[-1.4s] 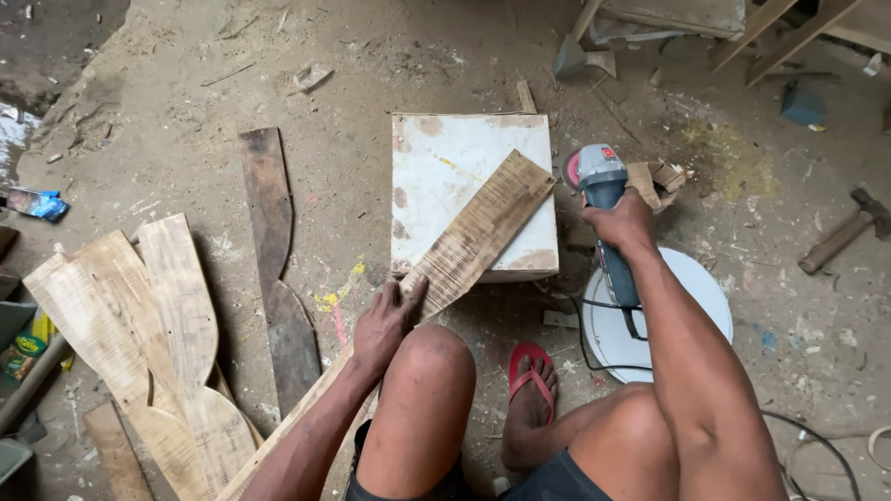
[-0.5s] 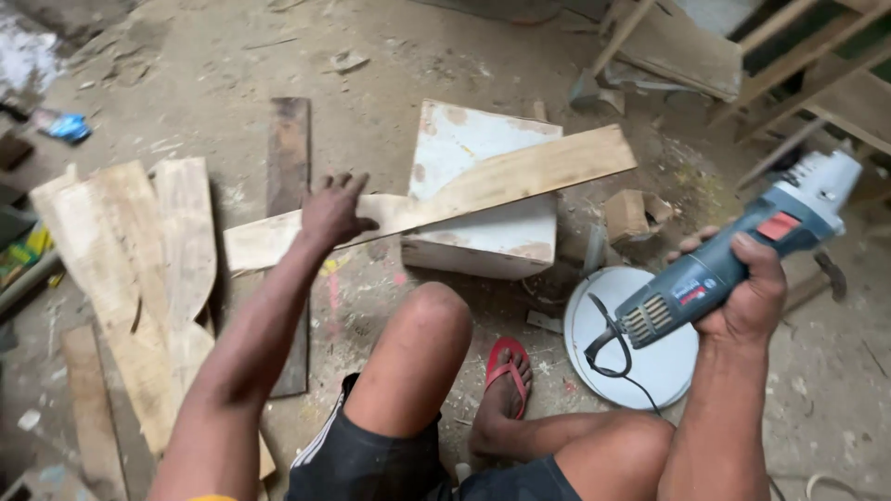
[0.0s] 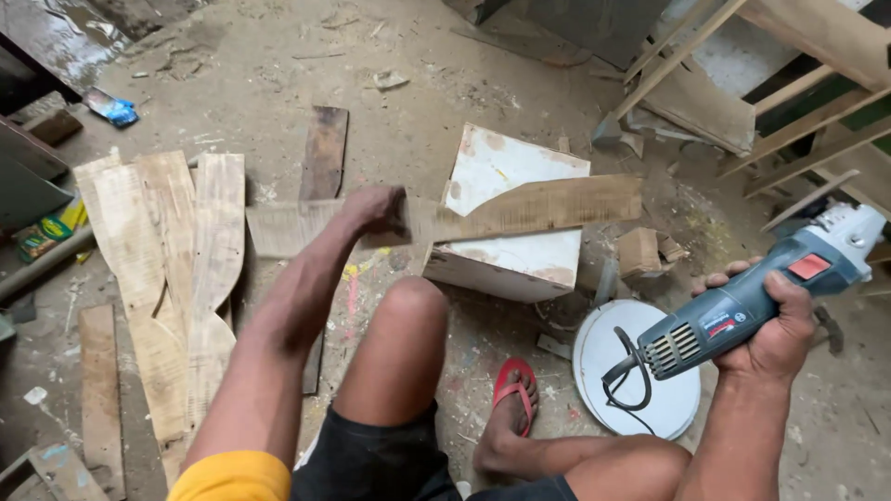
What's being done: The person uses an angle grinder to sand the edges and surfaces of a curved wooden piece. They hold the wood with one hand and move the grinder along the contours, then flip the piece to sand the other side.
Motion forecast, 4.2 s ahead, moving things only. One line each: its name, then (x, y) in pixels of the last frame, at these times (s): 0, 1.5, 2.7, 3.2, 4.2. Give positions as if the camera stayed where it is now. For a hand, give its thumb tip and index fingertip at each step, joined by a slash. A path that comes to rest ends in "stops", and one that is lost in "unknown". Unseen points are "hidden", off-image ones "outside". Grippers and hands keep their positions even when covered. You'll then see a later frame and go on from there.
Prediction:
curved light wooden plank: (448, 223) (492, 246) stops
blue and silver angle grinder: (763, 292) (630, 283) (621, 272) stops
left hand: (410, 238)/(398, 207) (472, 238)/(471, 243) stops
right hand: (768, 281)/(756, 264) (608, 275)/(634, 273) (599, 262)/(630, 262) (594, 262)/(624, 262) (593, 265)/(621, 261)

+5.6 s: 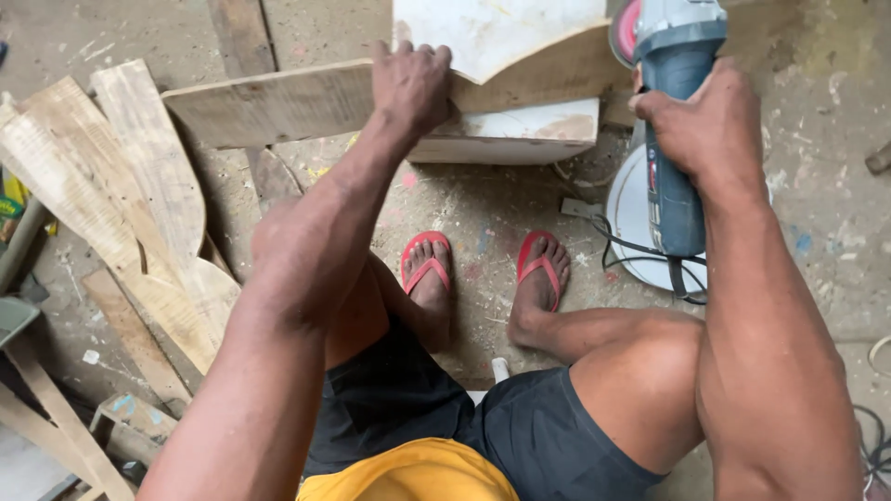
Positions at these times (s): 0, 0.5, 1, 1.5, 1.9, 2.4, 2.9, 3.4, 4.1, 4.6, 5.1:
blue and silver angle grinder: (677, 111) (642, 118) (761, 114) (877, 93) (870, 99) (823, 103) (681, 119) (792, 111) (889, 105) (817, 119) (671, 132)
left hand: (451, 105)/(437, 69) (434, 92)/(439, 91) (433, 97)/(436, 93) (429, 101)/(436, 95) (424, 102)/(433, 98) (428, 103)/(434, 97) (438, 112)/(437, 104) (425, 102)/(432, 103) (419, 105)/(428, 102) (429, 101)/(434, 100) (446, 100)/(446, 101)
right hand: (639, 100)/(684, 95) (602, 109)/(655, 93) (722, 102)/(730, 94) (834, 62)/(872, 72) (837, 74)/(869, 73) (788, 85)/(823, 73) (626, 125)/(665, 114) (749, 96)/(770, 90) (856, 83)/outside (786, 99)/(802, 101) (639, 126)/(688, 111)

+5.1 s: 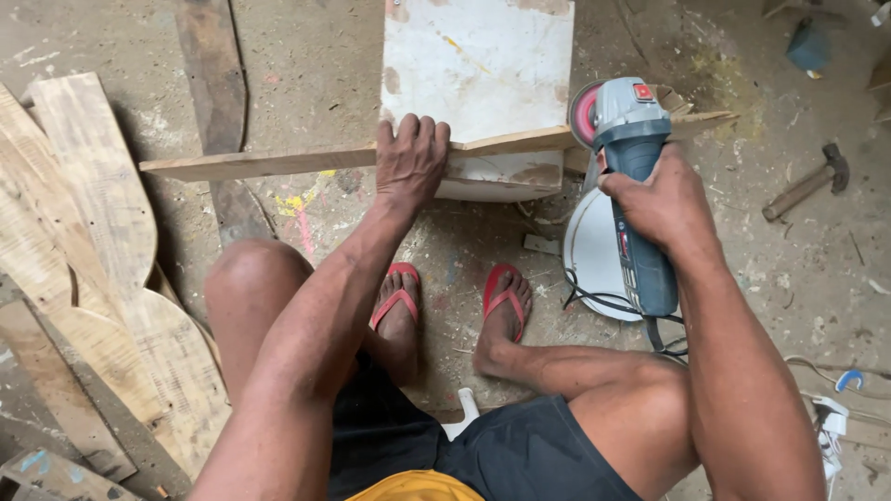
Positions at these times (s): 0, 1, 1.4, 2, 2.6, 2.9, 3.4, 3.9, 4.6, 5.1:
blue and silver angle grinder: (638, 191) (645, 186) (715, 180) (753, 209) (703, 196) (641, 180) (644, 180) (626, 180) (641, 174) (683, 164)
left hand: (434, 145)/(434, 145) (429, 134)/(432, 140) (427, 141)/(423, 143) (423, 137)/(418, 124) (415, 143)/(416, 124) (431, 142)/(427, 126) (421, 137)/(427, 134) (426, 135)/(429, 138) (427, 133)/(428, 138) (419, 139)/(431, 132)
right hand: (613, 185)/(649, 174) (614, 176)/(655, 161) (691, 165)/(707, 165) (754, 181)/(764, 192) (677, 192)/(702, 179) (613, 174)/(644, 164) (609, 173)/(642, 155) (590, 173)/(625, 163) (609, 166)/(618, 170) (645, 152)/(664, 136)

